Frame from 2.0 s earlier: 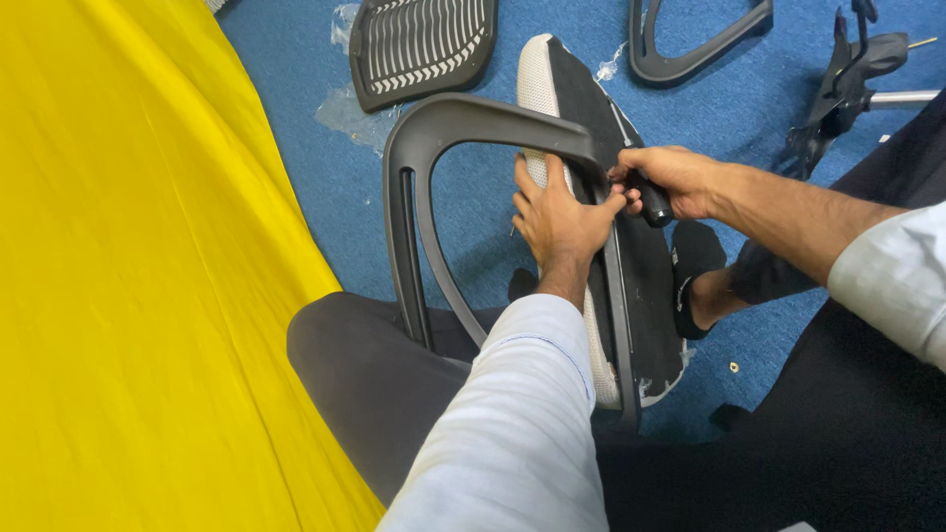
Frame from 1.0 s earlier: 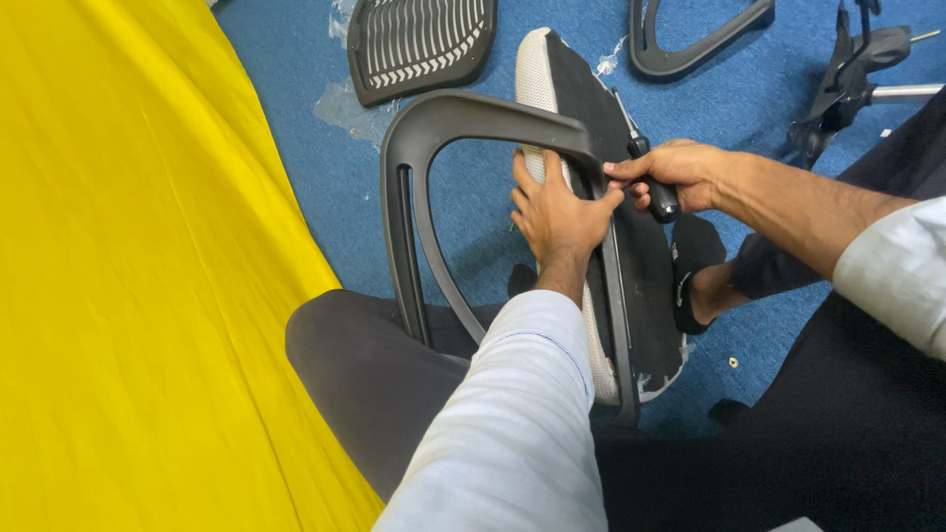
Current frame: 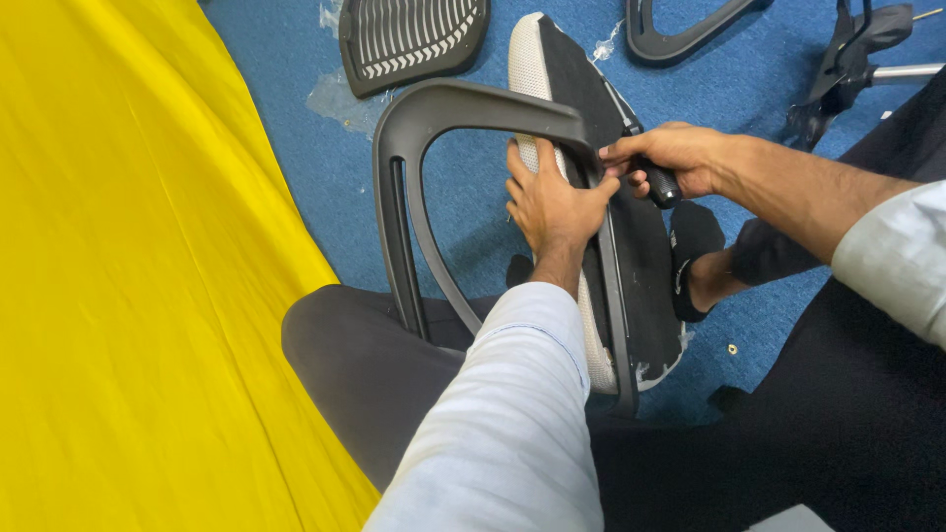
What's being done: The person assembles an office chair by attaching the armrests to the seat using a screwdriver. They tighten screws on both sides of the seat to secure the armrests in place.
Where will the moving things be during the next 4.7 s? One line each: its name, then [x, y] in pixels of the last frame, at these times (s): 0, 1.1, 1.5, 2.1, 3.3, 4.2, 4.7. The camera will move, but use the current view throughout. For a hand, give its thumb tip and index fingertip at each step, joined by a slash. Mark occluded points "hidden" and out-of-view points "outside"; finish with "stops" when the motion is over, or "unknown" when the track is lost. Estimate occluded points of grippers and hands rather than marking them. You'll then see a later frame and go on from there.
black-handled screwdriver: [636, 140] [639, 128] [638, 121] [641, 129] [640, 150] [626, 142] [624, 135]
left hand: [615, 178]/[535, 120] [618, 169]/[547, 119] [620, 165]/[581, 151] [616, 173]/[581, 157] [613, 180]/[578, 167] [616, 162]/[515, 162] [613, 176]/[532, 178]

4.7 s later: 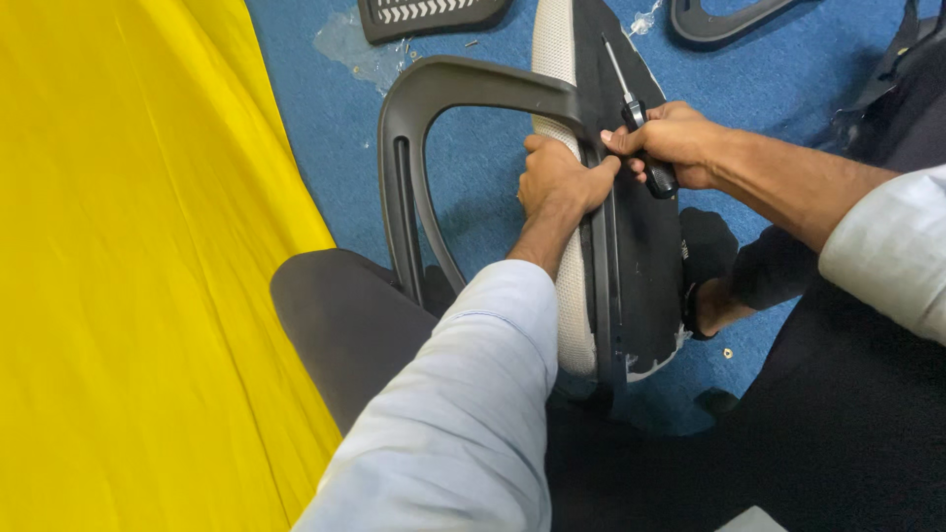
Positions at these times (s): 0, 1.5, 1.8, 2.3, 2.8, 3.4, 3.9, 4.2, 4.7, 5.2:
white mesh seat cushion with black underside: [621, 185] [583, 161] [585, 193] [562, 193] [581, 197] [591, 202] [569, 210] [577, 214] [571, 201] [583, 162]
black plastic loop armrest: [476, 204] [465, 142] [463, 180] [441, 170] [457, 178] [458, 180] [445, 213] stops
black-handled screwdriver: [637, 121] [566, 100] [541, 134] [545, 141] [533, 138] [529, 137] [492, 48] [494, 50] [492, 36] outside
small metal screw: [471, 43] [471, 43] [471, 43] [471, 43] [471, 43] [471, 43] [471, 43] [476, 37] [485, 28] [493, 19]
left hand: [622, 160]/[541, 156] [533, 119]/[486, 105] [520, 153]/[464, 146] [491, 141]/[470, 137] [499, 152]/[477, 148] [475, 147]/[459, 168] [446, 83]/[443, 78] [457, 88]/[456, 78] [471, 98]/[467, 86] [503, 36]/[486, 20]
right hand: [602, 139]/[620, 141] [550, 111]/[560, 120] [527, 146]/[538, 149] [536, 156]/[549, 148] [526, 154]/[544, 155] [534, 150]/[546, 144] [494, 61]/[508, 43] [499, 59]/[502, 50] [496, 47]/[499, 36] [505, 3]/[511, 15]

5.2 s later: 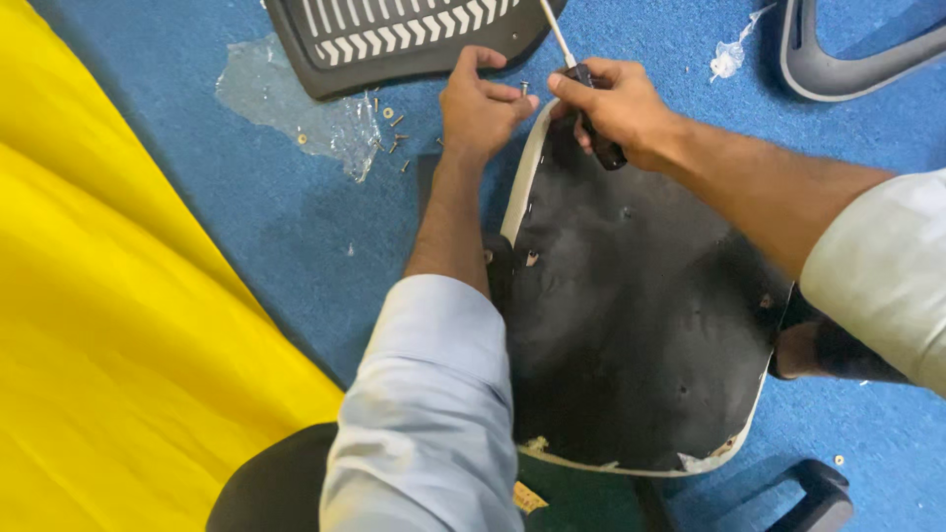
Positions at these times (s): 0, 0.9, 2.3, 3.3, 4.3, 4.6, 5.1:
white mesh seat cushion with black underside: [643, 288] [643, 288] [643, 288] [653, 298] [671, 300] [667, 310] [660, 337]
black plastic loop armrest: [495, 281] [449, 284] [483, 278] [482, 278] [577, 373] [581, 427] [566, 409]
black-handled screwdriver: [576, 77] [749, 250] [584, 253] [590, 269] [779, 226] [763, 245] [739, 249]
small metal screw: [525, 90] [852, 410] [590, 363] hidden hidden hidden hidden
left hand: [529, 101]/[499, 69] [460, 210]/[430, 227] [505, 243]/[475, 235] [505, 279]/[470, 282] [743, 337]/[604, 308] [764, 397]/[609, 335] [709, 389]/[613, 328]
right hand: [553, 83]/[556, 93] [714, 279]/[708, 281] [556, 273]/[558, 281] [553, 286]/[569, 295] [736, 229]/[735, 232] [727, 252]/[724, 259] [699, 262]/[692, 269]

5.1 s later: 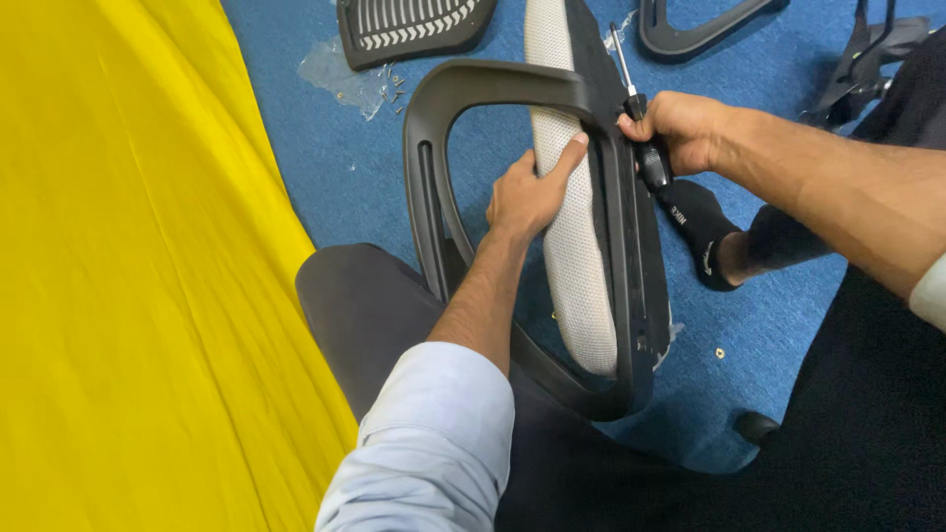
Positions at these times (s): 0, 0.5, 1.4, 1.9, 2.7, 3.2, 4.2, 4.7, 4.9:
white mesh seat cushion with black underside: [594, 185] [602, 190] [592, 226] [607, 238] [610, 245] [620, 239] [621, 237] [628, 231] [636, 235]
black plastic loop armrest: [520, 229] [521, 229] [527, 213] [531, 221] [530, 222] [536, 215] [518, 222] [517, 219] [523, 225]
black-handled screwdriver: [637, 108] [638, 114] [673, 108] [670, 113] [706, 120] [692, 136] [662, 123] stops
small metal screw: hidden hidden hidden hidden hidden [644, 132] [610, 149] hidden hidden
left hand: [579, 141]/[546, 157] [583, 138]/[520, 107] [613, 140]/[550, 81] [630, 148]/[551, 96] [603, 93]/[567, 80] [628, 85]/[578, 78] [602, 143]/[544, 92] [600, 121]/[535, 88] [590, 130]/[561, 109]
right hand: [613, 124]/[610, 129] [619, 127]/[619, 138] [649, 117]/[643, 128] [649, 123]/[648, 136] [665, 125]/[675, 124] [649, 146]/[672, 135] [623, 157]/[634, 150] [626, 149]/[642, 153] [621, 151]/[636, 144]

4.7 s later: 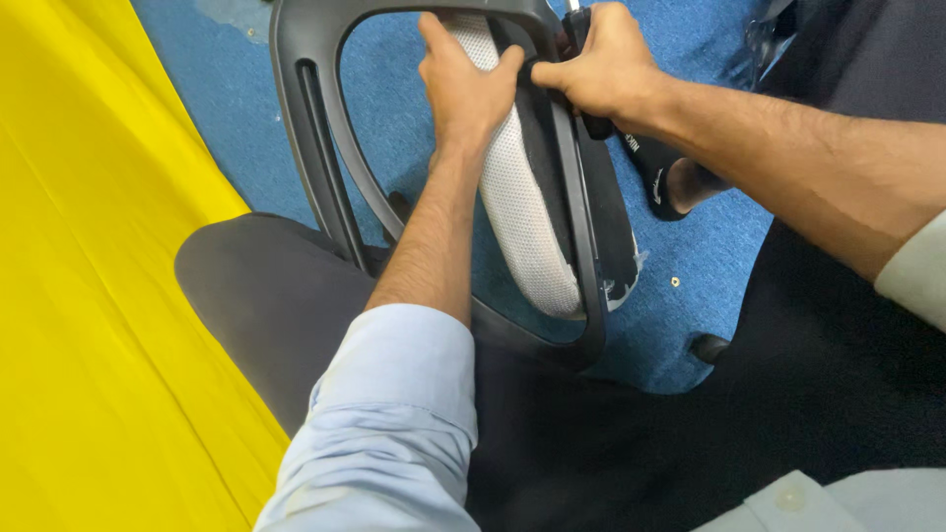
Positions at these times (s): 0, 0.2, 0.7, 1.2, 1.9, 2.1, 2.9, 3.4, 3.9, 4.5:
white mesh seat cushion with black underside: [547, 160] [552, 164] [550, 166] [557, 156] [557, 158] [561, 159] [560, 147] [555, 119] [564, 117] [567, 122]
black plastic loop armrest: [436, 163] [443, 169] [437, 168] [439, 169] [430, 161] [432, 162] [429, 169] [439, 173] [449, 177] [453, 182]
black-handled screwdriver: [579, 33] [576, 38] [568, 25] [570, 32] [597, 64] [598, 59] [696, 14] [626, 3] [628, 6] [628, 15]
left hand: [514, 46]/[439, 11] [503, 55]/[469, 34] [506, 49]/[475, 22] [515, 43]/[484, 17] [549, 31]/[455, 27] [543, 32]/[457, 30] [534, 50]/[454, 35] [538, 51]/[454, 39] [544, 57]/[459, 46] [544, 61]/[459, 49]
right hand: [542, 73]/[559, 77] [536, 76]/[552, 67] [528, 67]/[544, 57] [527, 67]/[535, 58] [557, 61]/[545, 42] [561, 60]/[546, 40] [641, 35]/[635, 22] [646, 17]/outside [648, 22]/outside [649, 29]/[622, 5]

